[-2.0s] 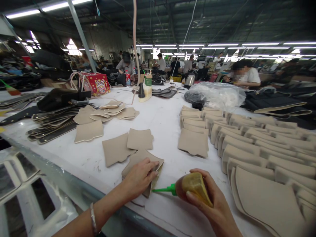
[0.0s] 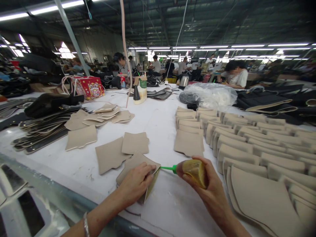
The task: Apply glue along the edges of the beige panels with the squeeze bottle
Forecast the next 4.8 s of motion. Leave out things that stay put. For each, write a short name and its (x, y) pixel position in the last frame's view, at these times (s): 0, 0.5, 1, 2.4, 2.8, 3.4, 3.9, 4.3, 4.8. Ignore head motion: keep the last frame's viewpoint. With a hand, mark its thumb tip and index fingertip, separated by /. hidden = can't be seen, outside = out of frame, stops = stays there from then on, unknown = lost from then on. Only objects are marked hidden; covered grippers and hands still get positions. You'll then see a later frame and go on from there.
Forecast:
glue squeeze bottle with green nozzle: (191, 172) (204, 177) (231, 173) hidden (279, 178) (235, 181) (216, 182) (214, 179) (206, 178)
beige panel: (140, 174) (141, 176) (150, 163) (190, 146) stops
beige panel: (135, 143) (135, 143) (135, 143) (142, 145) (150, 186) (144, 178) (142, 173) (141, 173) (141, 171)
left hand: (152, 174)/(158, 171) (138, 162)/(141, 160) (144, 156)/(138, 160) (145, 160)/(152, 156) (136, 175)/(148, 179) (161, 191)/(160, 177) (153, 177)/(156, 171) (155, 185)/(157, 175) (149, 171)/(161, 162)
right hand: (186, 175)/(193, 161) (206, 171)/(197, 165) (243, 167)/(224, 160) unknown

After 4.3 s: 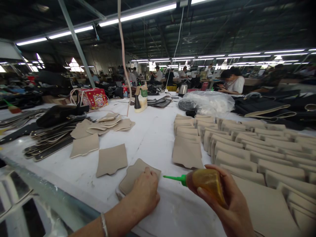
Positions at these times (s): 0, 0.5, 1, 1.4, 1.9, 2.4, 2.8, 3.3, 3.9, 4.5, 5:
glue squeeze bottle with green nozzle: (204, 184) (197, 183) (182, 177) (184, 175) (185, 176) (185, 175) (183, 183) (181, 187) (181, 192) (183, 190) (185, 185)
left hand: (152, 192)/(154, 182) (147, 178)/(158, 169) (150, 177)/(159, 171) (151, 177)/(159, 170) (152, 179)/(159, 174) (151, 179)/(157, 178) (151, 181)/(156, 176) stops
right hand: (200, 185)/(208, 169) (191, 188)/(198, 168) (176, 181)/(182, 163) (178, 177)/(185, 163) (180, 176)/(186, 164) (180, 178)/(186, 166) (177, 185)/(182, 171) (176, 191)/(181, 176) (177, 195)/(182, 177) (180, 192)/(185, 174) (179, 191)/(184, 174)

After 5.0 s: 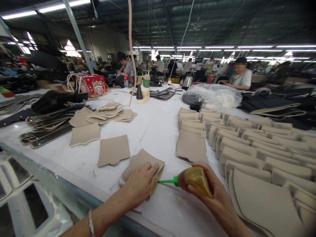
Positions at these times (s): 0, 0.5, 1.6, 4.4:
glue squeeze bottle with green nozzle: (193, 180) (194, 176) (196, 189) hidden
beige panel: (145, 170) (144, 169) (144, 171) (192, 150)
beige panel: (114, 151) (114, 151) (114, 151) (159, 179)
left hand: (155, 174)/(160, 167) (155, 174)/(160, 168) (152, 171)/(158, 165) (160, 203)/(162, 183)
right hand: (188, 186)/(192, 169) (190, 178)/(196, 164) (197, 184)/(193, 178) unknown

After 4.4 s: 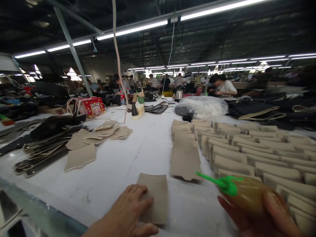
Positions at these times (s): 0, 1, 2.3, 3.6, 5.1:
glue squeeze bottle with green nozzle: hidden (217, 192) (187, 186) (187, 195) (189, 198)
beige panel: (151, 197) (144, 185) (141, 184) (142, 186) (143, 187)
left hand: (154, 224)/(156, 202) (153, 198)/(157, 189) (153, 187)/(159, 181) stops

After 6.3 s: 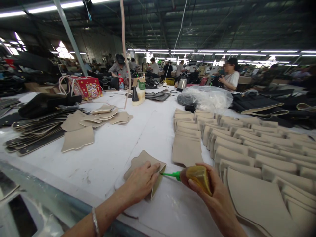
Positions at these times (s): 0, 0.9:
glue squeeze bottle with green nozzle: (195, 178) (197, 188)
right hand: (191, 179)/(197, 168) (194, 187)/(200, 173)

